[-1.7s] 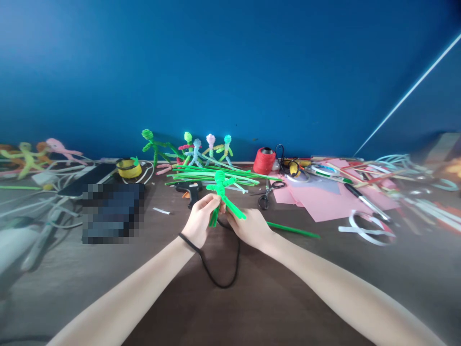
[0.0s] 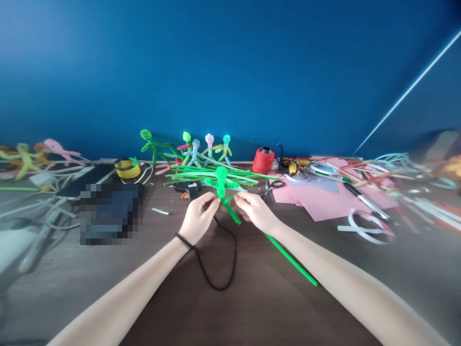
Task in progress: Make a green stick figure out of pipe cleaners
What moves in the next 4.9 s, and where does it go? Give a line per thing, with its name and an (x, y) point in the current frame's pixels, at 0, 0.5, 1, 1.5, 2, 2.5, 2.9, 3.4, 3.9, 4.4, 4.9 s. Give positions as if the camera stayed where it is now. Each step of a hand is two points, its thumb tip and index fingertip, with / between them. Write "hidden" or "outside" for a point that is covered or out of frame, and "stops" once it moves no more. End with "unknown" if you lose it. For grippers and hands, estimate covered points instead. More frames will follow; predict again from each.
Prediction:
green pipe cleaner: (244, 224) (229, 204) (244, 233) (265, 276) (273, 239) (272, 239) (227, 206) (245, 221) (270, 242) (266, 223) (262, 231)

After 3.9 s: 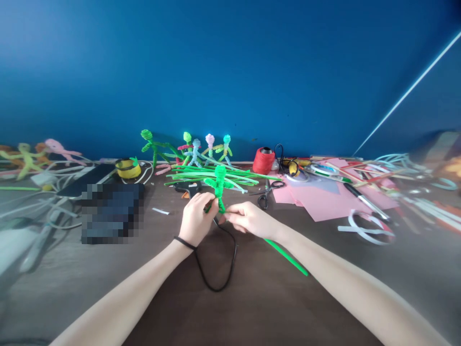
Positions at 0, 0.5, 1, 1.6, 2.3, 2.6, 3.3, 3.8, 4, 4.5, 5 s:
green pipe cleaner stick figure: (219, 189) (219, 189) (218, 189) (215, 195) (218, 200) (216, 199) (210, 195) (209, 195) (208, 196) (209, 198) (213, 198)
green pipe cleaner: (271, 242) (266, 223) (263, 231) (263, 235) (265, 233) (269, 235) (277, 245) (275, 235) (275, 235) (275, 234) (275, 231)
left hand: (216, 201)/(214, 210) (220, 198)/(219, 209) (222, 198)/(222, 206) (225, 199)/(224, 202) (232, 207)/(229, 212) (229, 206)/(229, 207) (224, 202)/(222, 202) (222, 201)/(221, 202) (220, 199)/(220, 200) (221, 200)/(219, 201) (227, 204)/(226, 206)
right hand: (225, 216)/(224, 227) (238, 198)/(236, 208) (237, 196)/(238, 200) (235, 196)/(232, 201) (236, 197)/(237, 204) (232, 204)/(237, 212) (230, 211)/(230, 215) (238, 203)/(238, 211) (237, 207)/(238, 211) (240, 204)/(246, 211) (237, 200)/(244, 207)

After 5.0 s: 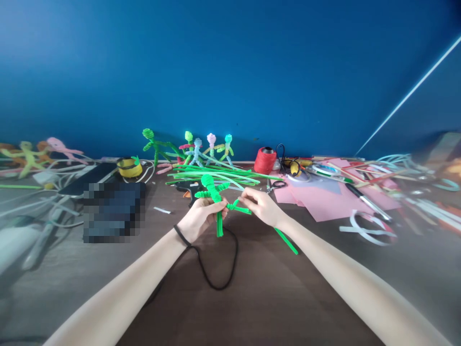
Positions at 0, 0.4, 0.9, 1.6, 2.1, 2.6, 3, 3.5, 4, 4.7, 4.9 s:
green pipe cleaner stick figure: (215, 197) (214, 195) (211, 193) (211, 194) (211, 195) (210, 194) (209, 192) (213, 194) (209, 190) stops
green pipe cleaner: (277, 231) (231, 201) (230, 207) (276, 232) (231, 202) (233, 201) (233, 200) (229, 206) (234, 202) (251, 235) (227, 203)
left hand: (229, 204)/(228, 205) (226, 201)/(226, 201) (223, 201)/(220, 203) (222, 201)/(223, 202) (224, 201)/(223, 200) (225, 200)/(222, 202) (222, 198)/(222, 197) (226, 200)/(223, 201) (223, 196)/(222, 200) (219, 194)/(217, 195) (220, 197)/(218, 201)
right hand: (240, 199)/(246, 206) (232, 209)/(235, 222) (232, 211)/(234, 214) (237, 201)/(244, 212) (227, 216)/(227, 225) (238, 201)/(236, 204) (235, 207)/(232, 212) (230, 216)/(235, 223) (238, 199)/(243, 210) (229, 214)/(234, 221) (232, 211)/(231, 213)

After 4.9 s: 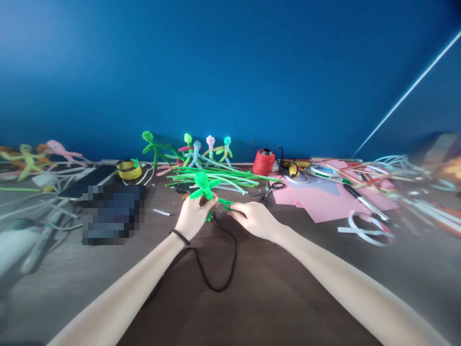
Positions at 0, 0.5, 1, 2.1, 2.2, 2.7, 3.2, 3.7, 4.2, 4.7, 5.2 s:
green pipe cleaner: (226, 205) (232, 205) (229, 203) (230, 205) (230, 205) (226, 206) (231, 206) (227, 210) (231, 205) (227, 205) (235, 210)
left hand: (219, 199)/(217, 203) (220, 198)/(219, 202) (221, 196)/(219, 198) (224, 202)/(221, 202) (223, 201)/(220, 201) (221, 200)/(219, 199) (224, 202)/(221, 202) (221, 200)/(218, 201) (222, 200)/(219, 200) (221, 201)/(218, 201) (226, 205)/(223, 204)
right hand: (231, 214)/(230, 215) (238, 201)/(239, 210) (229, 215)/(233, 224) (236, 203)/(237, 209) (237, 203)/(237, 211) (227, 218)/(229, 222) (237, 202)/(236, 211) (227, 219)/(230, 224) (236, 202)/(236, 213) (231, 212)/(235, 223) (237, 199)/(243, 209)

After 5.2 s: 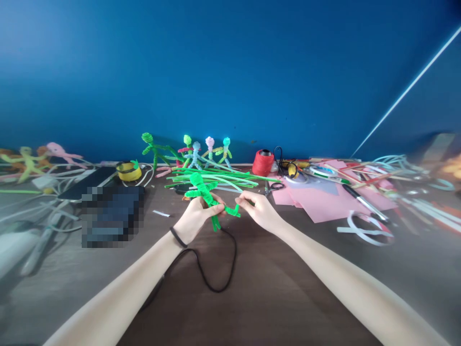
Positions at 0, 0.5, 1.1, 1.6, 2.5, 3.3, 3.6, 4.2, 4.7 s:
green pipe cleaner: (235, 210) (229, 199) (228, 208) (233, 206) (234, 212) (229, 204) (230, 205) (235, 213) (228, 205)
right hand: (237, 200)/(243, 209) (235, 205)/(231, 215) (233, 206)/(236, 214) (233, 203)/(235, 213) (232, 201)/(238, 209) (223, 214)/(222, 227) (228, 216)/(223, 226) (233, 205)/(234, 206) (230, 211)/(229, 209)

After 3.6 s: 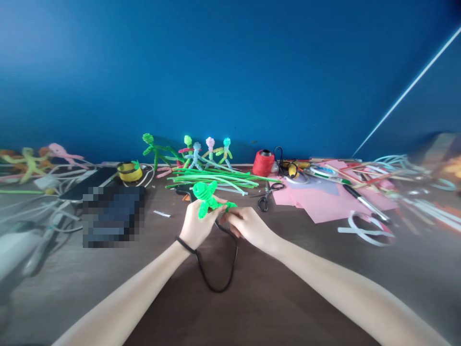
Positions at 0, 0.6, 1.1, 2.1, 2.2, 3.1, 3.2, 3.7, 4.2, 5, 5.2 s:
green pipe cleaner: (230, 206) (235, 214) (228, 206) (227, 208) (226, 208) (227, 212) (227, 210) hidden hidden hidden hidden
green pipe cleaner: hidden hidden hidden hidden hidden hidden hidden hidden (216, 171) (235, 131) (232, 153)
left hand: (225, 206)/(226, 205) (230, 211)/(228, 210) (227, 206)/(223, 205) (223, 202)/(221, 202) (223, 203)/(221, 203) (227, 206)/(224, 205) (226, 204)/(223, 203) (218, 204)/(220, 197) (217, 205)/(222, 198) (211, 202)/(217, 198) (210, 203)/(216, 197)
right hand: (228, 216)/(223, 226) (233, 206)/(234, 206) (230, 211)/(229, 209) (228, 213)/(230, 211) (227, 212)/(230, 212) (228, 217)/(228, 216) (228, 216)/(227, 212) (250, 188)/(248, 188) (239, 176)/(236, 177) (247, 165)/(247, 166) (248, 175)/(250, 184)

